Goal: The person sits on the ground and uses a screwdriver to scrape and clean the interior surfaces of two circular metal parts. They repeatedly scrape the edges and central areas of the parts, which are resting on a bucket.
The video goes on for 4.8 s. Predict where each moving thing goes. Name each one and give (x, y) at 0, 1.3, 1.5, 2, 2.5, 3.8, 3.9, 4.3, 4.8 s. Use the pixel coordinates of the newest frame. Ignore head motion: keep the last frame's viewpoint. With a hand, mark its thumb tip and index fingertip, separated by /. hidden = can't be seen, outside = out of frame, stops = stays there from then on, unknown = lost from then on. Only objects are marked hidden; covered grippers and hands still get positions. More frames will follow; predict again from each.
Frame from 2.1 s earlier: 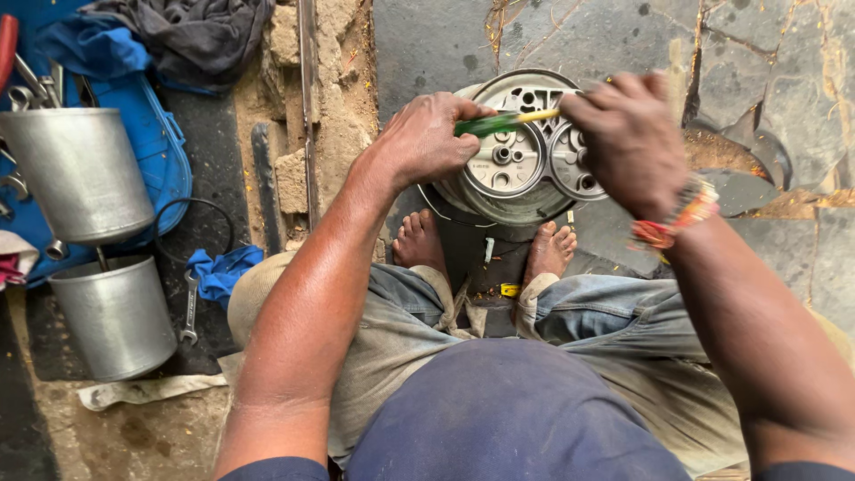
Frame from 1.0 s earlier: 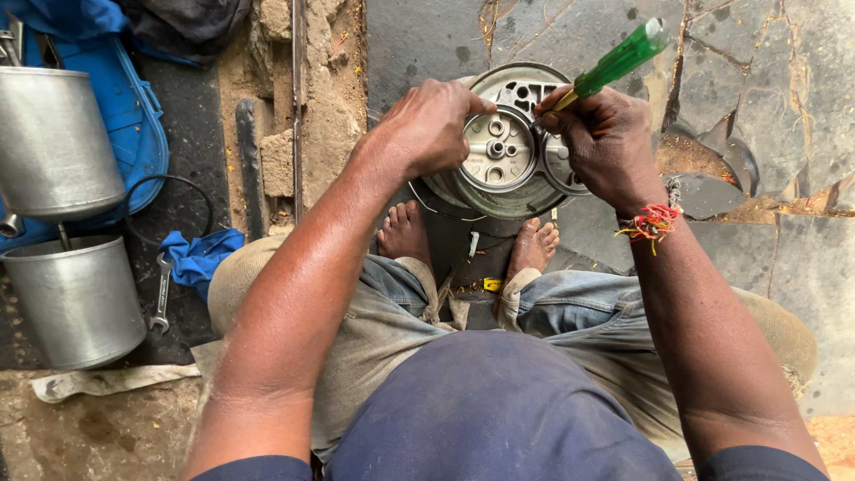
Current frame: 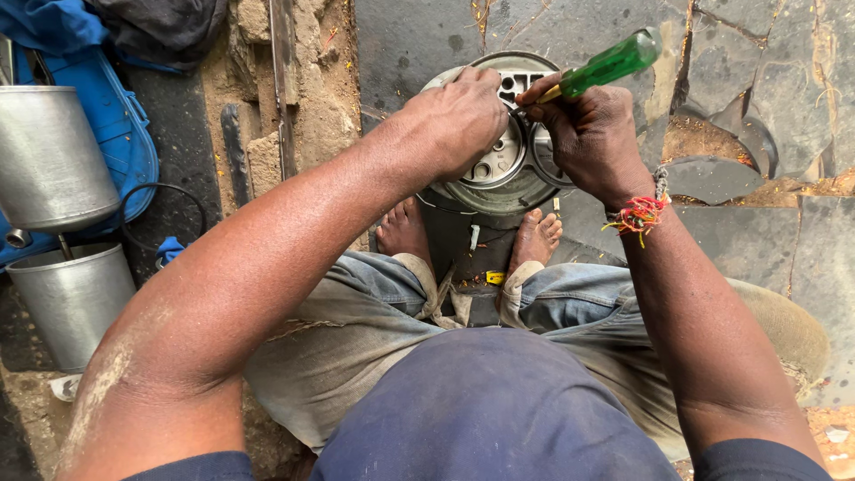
green-handled screwdriver: (583, 80) (563, 71) (562, 74) (543, 101) (580, 114) (589, 91) (589, 85) (590, 81) (558, 112)
left hand: (477, 142)/(478, 130) (473, 163)/(473, 125) (473, 161)/(472, 121) (479, 164)/(473, 118) (467, 160)/(471, 117) (476, 180)/(469, 124) (477, 178)/(470, 124) (478, 178)/(468, 121) (474, 170)/(468, 114)
right hand: (537, 105)/(527, 99) (539, 119)/(532, 118) (529, 125)/(529, 126) (514, 146)/(513, 147) (531, 134)/(530, 130) (531, 109)/(529, 110) (533, 110)/(531, 110) (538, 121)/(535, 119) (510, 156)/(509, 154)

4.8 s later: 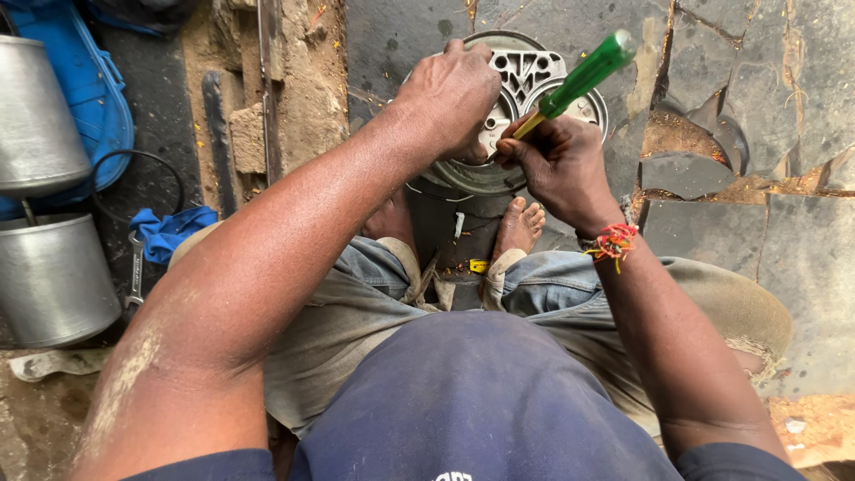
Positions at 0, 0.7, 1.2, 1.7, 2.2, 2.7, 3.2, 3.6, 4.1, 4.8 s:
green-handled screwdriver: (558, 99) (528, 123) (539, 121) (581, 97) (598, 88) (578, 69) (647, 59) (624, 175) (663, 153) (614, 133)
double-circle metal filter head: (518, 110) (527, 112) (529, 115) (527, 107) (515, 107) (512, 106) (509, 113) (500, 124) (498, 128) (482, 132)
left hand: (471, 155)/(467, 99) (454, 109)/(472, 103) (472, 108)/(483, 97) (463, 143)/(475, 95) (456, 142)/(461, 99) (466, 130)/(470, 90) (468, 124)/(478, 100) (475, 111)/(492, 85) (478, 122)/(486, 82) (450, 108)/(497, 30)
right hand: (508, 142)/(508, 139) (478, 149)/(486, 149) (481, 152)/(488, 148) (515, 132)/(518, 127) (535, 99)/(541, 96) (516, 77)/(532, 79) (578, 58)/(581, 56) (571, 139)/(569, 141) (590, 125)/(588, 126) (555, 113)/(553, 111)

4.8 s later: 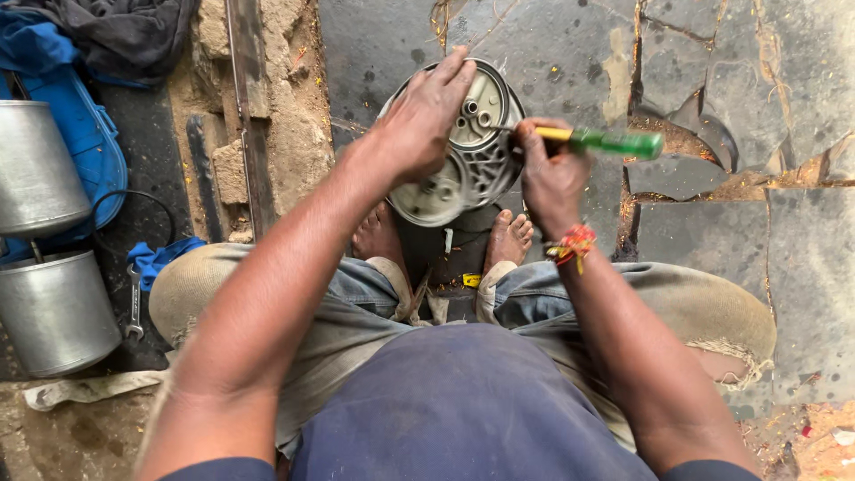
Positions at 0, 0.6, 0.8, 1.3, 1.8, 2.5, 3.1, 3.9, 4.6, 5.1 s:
green-handled screwdriver: (580, 138) (565, 96) (558, 92) (563, 82) (583, 73) (580, 83) (584, 92) (579, 85) (577, 80) (585, 87)
left hand: (429, 129)/(462, 58) (480, 143)/(457, 60) (481, 144)/(462, 57) (487, 159)/(472, 59) (483, 141)/(476, 68) (481, 149)/(477, 65) (481, 146)/(479, 64) (483, 153)/(484, 68) stops
right hand: (524, 125)/(522, 123) (509, 78)/(513, 65) (504, 75)/(507, 64) (507, 76)/(509, 67) (517, 77)/(518, 70) (520, 85)/(524, 85) (525, 98)/(524, 94) (519, 86)/(523, 81) (515, 80)/(519, 76) (523, 91)/(526, 89)

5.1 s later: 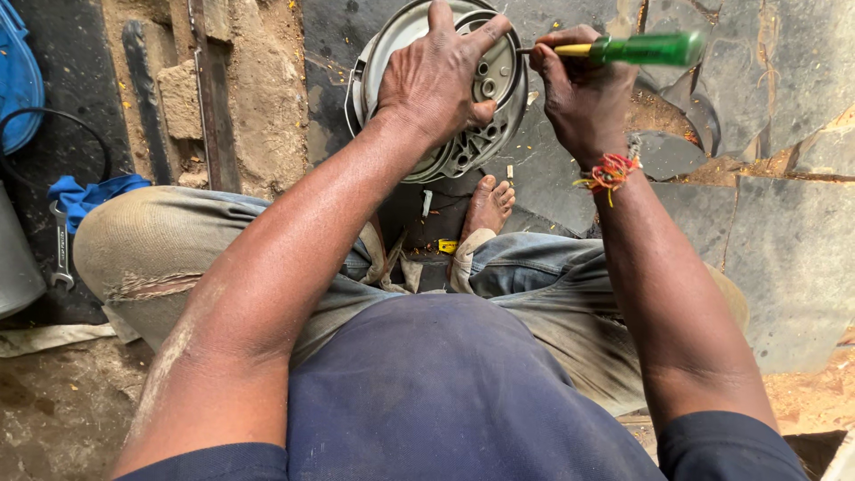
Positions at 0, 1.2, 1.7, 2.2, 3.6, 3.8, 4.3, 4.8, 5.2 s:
green-handled screwdriver: (608, 49) (607, 71) (604, 61) (601, 74) (610, 41) (600, 77) (588, 90) (599, 75) (605, 54)
left hand: (484, 112)/(500, 20) (486, 107)/(499, 16) (488, 113)/(498, 17) (487, 105)/(500, 9) (489, 107)/(502, 10) (490, 104)/(504, 4) (490, 98)/outside (487, 99)/(501, 2) (491, 102)/(501, 10)
right hand: (539, 47)/(542, 45) (536, 70)/(538, 73) (541, 61)/(542, 65) (534, 72)/(535, 77) (541, 46)/(543, 52) (534, 72)/(534, 79) (527, 77)/(527, 87) (537, 66)/(537, 73) (539, 51)/(540, 55)

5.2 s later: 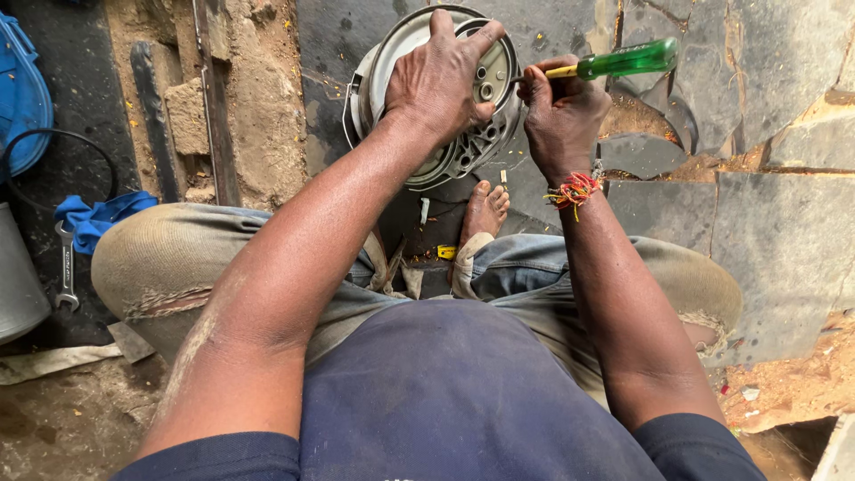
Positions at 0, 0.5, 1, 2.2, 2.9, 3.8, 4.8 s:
green-handled screwdriver: (592, 67) (584, 27) (587, 31) (538, 53) (518, 104) (582, 78) (597, 122)
double-circle metal filter head: (456, 103) (447, 104) (448, 105) (445, 110) (445, 109) (446, 106) (450, 82)
left hand: (486, 112)/(495, 27) (484, 116)/(492, 23) (456, 108)/(435, 17) (433, 72)/(442, 56) (429, 65)/(438, 55) (429, 62)/(433, 46) (415, 88)/(410, 91)
right hand: (530, 65)/(532, 68) (519, 27)/(521, 28) (518, 29)/(515, 24) (466, 47)/(464, 41) (463, 108)/(452, 95) (520, 104)/(511, 97) (538, 111)/(531, 99)

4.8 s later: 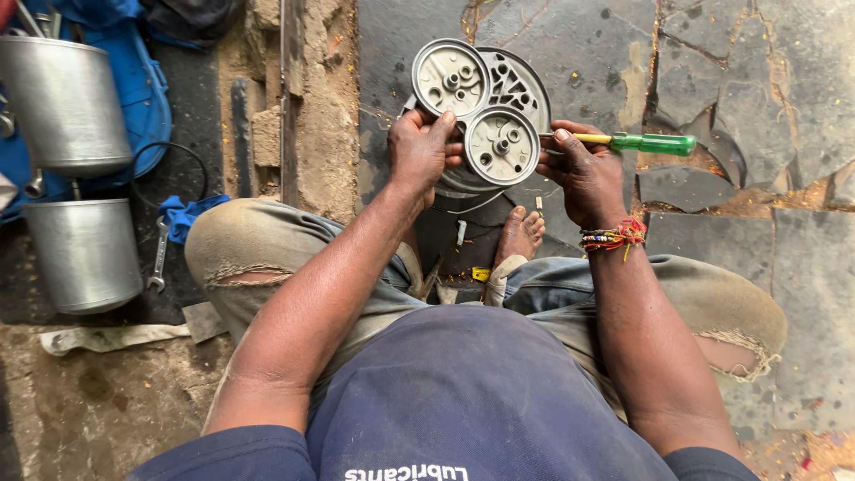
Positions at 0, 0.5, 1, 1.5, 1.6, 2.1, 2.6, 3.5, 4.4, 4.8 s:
green-handled screwdriver: (619, 142) (655, 130) (680, 146) (718, 147) (691, 156) (619, 158) (634, 154) (590, 150) (547, 153) (539, 153)
black rubber O-ring: (168, 176) (159, 135) (148, 84) (133, 22) (219, 49) (534, 149) (543, 136) (514, 146) (505, 149) (504, 149)
left hand: (451, 115)/(446, 119) (256, 142)/(250, 128) (168, 164)/(169, 162) (126, 79)/(135, 64) (205, 57)/(209, 51) (491, 131)/(489, 135) (498, 122)/(498, 128) (474, 138)/(479, 125) (480, 132)/(482, 121) (474, 134)/(487, 119)
right hand: (562, 133)/(557, 123) (619, 126)/(621, 110) (668, 130)/(646, 140) (689, 126)/(686, 150) (658, 132)/(650, 142) (586, 156)/(573, 154) (590, 150)/(581, 147) (549, 166)/(552, 139) (530, 168)/(536, 146) (530, 169)/(534, 147)

